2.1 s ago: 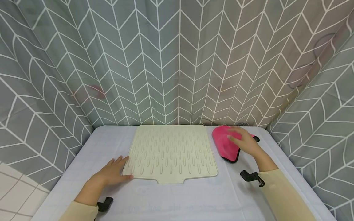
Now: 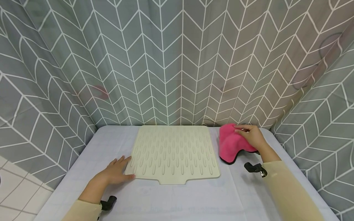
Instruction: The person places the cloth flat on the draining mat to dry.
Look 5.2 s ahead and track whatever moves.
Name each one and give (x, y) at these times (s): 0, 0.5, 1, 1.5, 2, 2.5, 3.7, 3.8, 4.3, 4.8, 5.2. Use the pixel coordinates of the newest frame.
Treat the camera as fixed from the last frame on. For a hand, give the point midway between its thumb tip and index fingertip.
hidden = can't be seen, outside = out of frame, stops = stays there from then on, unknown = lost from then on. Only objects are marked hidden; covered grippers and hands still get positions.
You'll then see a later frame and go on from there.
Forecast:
pink cloth with black trim: (233, 142) (229, 136) (220, 132) (205, 131) (190, 131) (177, 134) (175, 143) stops
right hand: (235, 129) (235, 124) (227, 120) (212, 120) (196, 120) (182, 124) (178, 137) (181, 135) (195, 136) (195, 146) (192, 149)

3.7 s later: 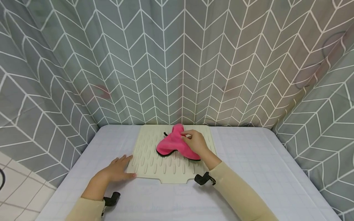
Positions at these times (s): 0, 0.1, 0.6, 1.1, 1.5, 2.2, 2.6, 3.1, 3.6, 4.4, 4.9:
pink cloth with black trim: (176, 142) (176, 142) (177, 142) (177, 142) (178, 142) (179, 142) (178, 147) (178, 149) (178, 151) (176, 153) (176, 154)
left hand: (131, 168) (132, 166) (146, 155) (158, 150) (160, 150) (158, 145) (151, 150) (153, 159) (155, 158) (148, 162) (149, 164)
right hand: (180, 136) (182, 135) (197, 136) (196, 145) (194, 148) (201, 142) (208, 146) (205, 154) (205, 153) (205, 161) (204, 164)

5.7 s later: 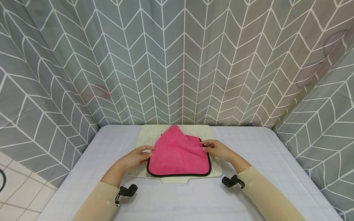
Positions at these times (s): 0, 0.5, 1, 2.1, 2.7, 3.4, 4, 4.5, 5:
pink cloth with black trim: (178, 153) (177, 153) (178, 152) (178, 153) (178, 153) (178, 159) (178, 153) (178, 147) (178, 146)
left hand: (151, 153) (152, 147) (147, 149) (152, 142) (146, 141) (147, 149) (149, 140) (150, 129) (151, 130)
right hand: (201, 147) (198, 144) (206, 142) (204, 139) (208, 135) (205, 147) (205, 137) (203, 126) (202, 125)

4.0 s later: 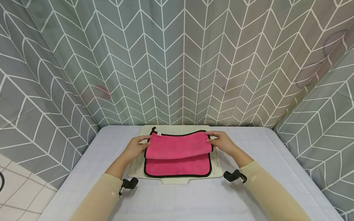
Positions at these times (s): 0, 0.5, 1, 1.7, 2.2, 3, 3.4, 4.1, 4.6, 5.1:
left hand: (150, 140) (150, 130) (151, 130) (156, 136) (157, 138) (161, 135) (168, 134) (164, 134) (160, 143) (153, 153)
right hand: (205, 138) (203, 126) (202, 125) (199, 132) (198, 134) (195, 129) (185, 133) (191, 131) (192, 137) (197, 144)

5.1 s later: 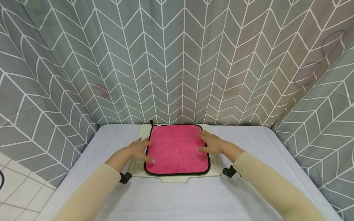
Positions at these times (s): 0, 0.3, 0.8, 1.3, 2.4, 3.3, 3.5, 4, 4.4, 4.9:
left hand: (152, 152) (152, 161) (149, 164) (139, 169) (110, 140) (115, 147) (116, 149) (118, 151) unknown
right hand: (196, 143) (195, 156) (201, 164) (212, 164) (255, 138) (255, 140) (253, 141) (249, 146) unknown

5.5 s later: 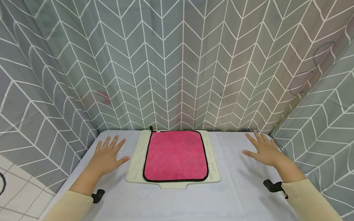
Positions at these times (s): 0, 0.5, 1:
pink cloth with black trim: (175, 155) (176, 155) (197, 156)
left hand: (126, 149) (170, 155) (188, 153)
right hand: (243, 144) (189, 159) (193, 151)

